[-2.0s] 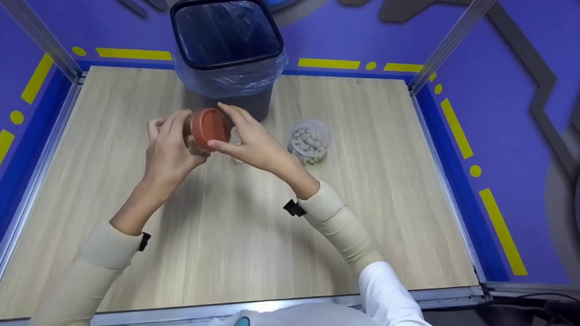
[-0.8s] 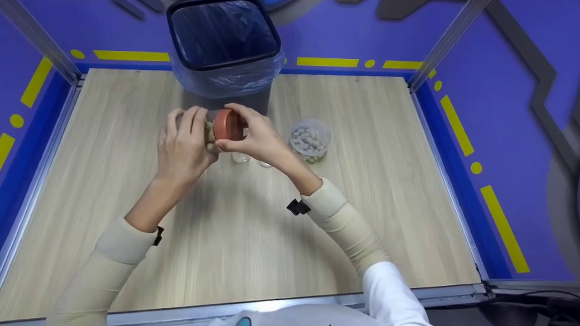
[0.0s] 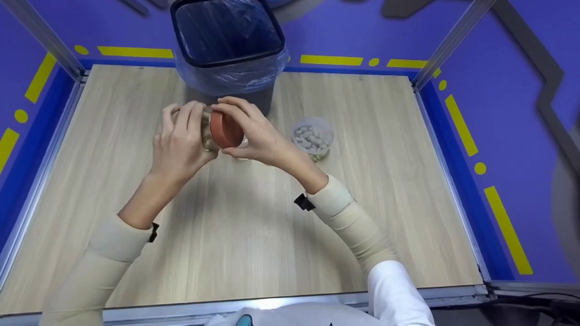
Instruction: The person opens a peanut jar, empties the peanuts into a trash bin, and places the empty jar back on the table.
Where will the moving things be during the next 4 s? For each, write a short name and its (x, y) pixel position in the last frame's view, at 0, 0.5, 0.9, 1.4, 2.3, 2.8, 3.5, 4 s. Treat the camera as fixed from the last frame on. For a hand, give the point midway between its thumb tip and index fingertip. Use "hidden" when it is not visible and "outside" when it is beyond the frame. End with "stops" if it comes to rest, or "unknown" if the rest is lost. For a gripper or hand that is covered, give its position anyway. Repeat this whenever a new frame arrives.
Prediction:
clear wide-mouth peanut jar: (198, 129) (198, 125) (196, 128) (197, 128) (197, 129) (193, 128) (166, 117) (170, 120)
red jar lid: (226, 129) (227, 124) (223, 130) (224, 125) (226, 126) (229, 128) (205, 187) (204, 169)
left hand: (212, 129) (210, 126) (213, 131) (210, 131) (210, 134) (200, 131) (175, 124) (178, 126)
right hand: (221, 134) (228, 119) (223, 134) (223, 120) (220, 128) (226, 130) (206, 187) (204, 171)

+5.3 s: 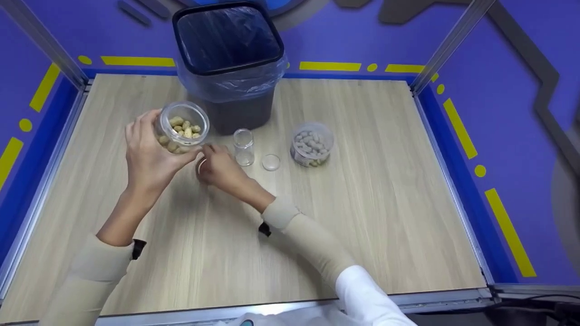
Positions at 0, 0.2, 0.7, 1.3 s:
clear wide-mouth peanut jar: (179, 129) (180, 129) (189, 125) (187, 116)
left hand: (188, 135) (187, 135) (195, 133) (192, 124)
right hand: (207, 161) (219, 137) (278, 59) (277, 43)

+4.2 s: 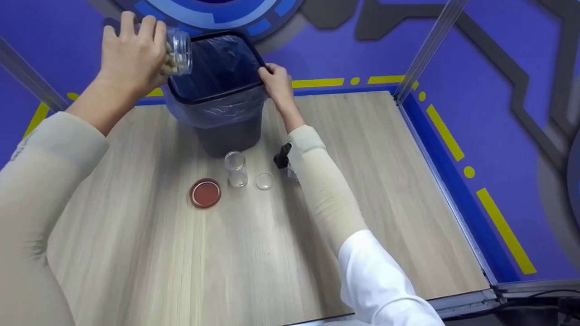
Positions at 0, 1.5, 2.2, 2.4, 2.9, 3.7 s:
clear wide-mouth peanut jar: (167, 52) (180, 54) (174, 52) (176, 55) (186, 54) (189, 55)
left hand: (168, 54) (180, 53) (172, 50) (173, 53) (186, 44) (190, 50)

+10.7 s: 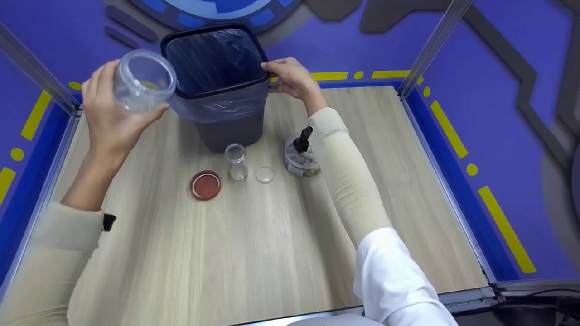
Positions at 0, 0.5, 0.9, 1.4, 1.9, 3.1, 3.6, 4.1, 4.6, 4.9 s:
clear wide-mouth peanut jar: (143, 83) (137, 128) (146, 157) (156, 174) (161, 179) (165, 185) stops
left hand: (153, 89) (146, 135) (154, 162) (163, 179) (166, 186) (169, 188) (193, 180) (268, 178) (292, 171) (293, 167)
right hand: (263, 72) (264, 71) (272, 71) (278, 123) (270, 162) (249, 192) (267, 178) (299, 156) (308, 151) (304, 151)

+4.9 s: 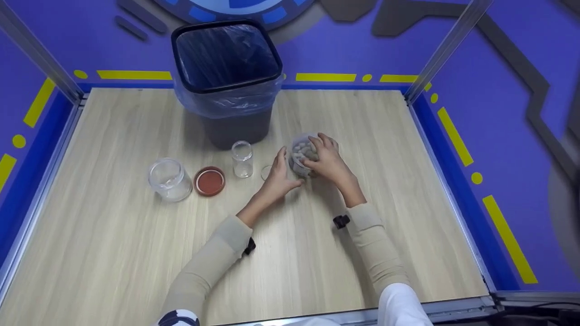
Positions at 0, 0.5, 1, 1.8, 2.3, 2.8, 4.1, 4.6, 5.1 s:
blue-labeled peanut jar with translucent lid: (308, 156) (309, 156) (308, 155) (309, 152) (305, 148) (290, 149) (269, 147) stops
left hand: (298, 167) (300, 168) (300, 165) (307, 158) (304, 155) (291, 155) (272, 155) (274, 153) (273, 151)
right hand: (310, 151) (306, 149) (307, 148) (311, 144) (307, 140) (297, 140) (281, 136) stops

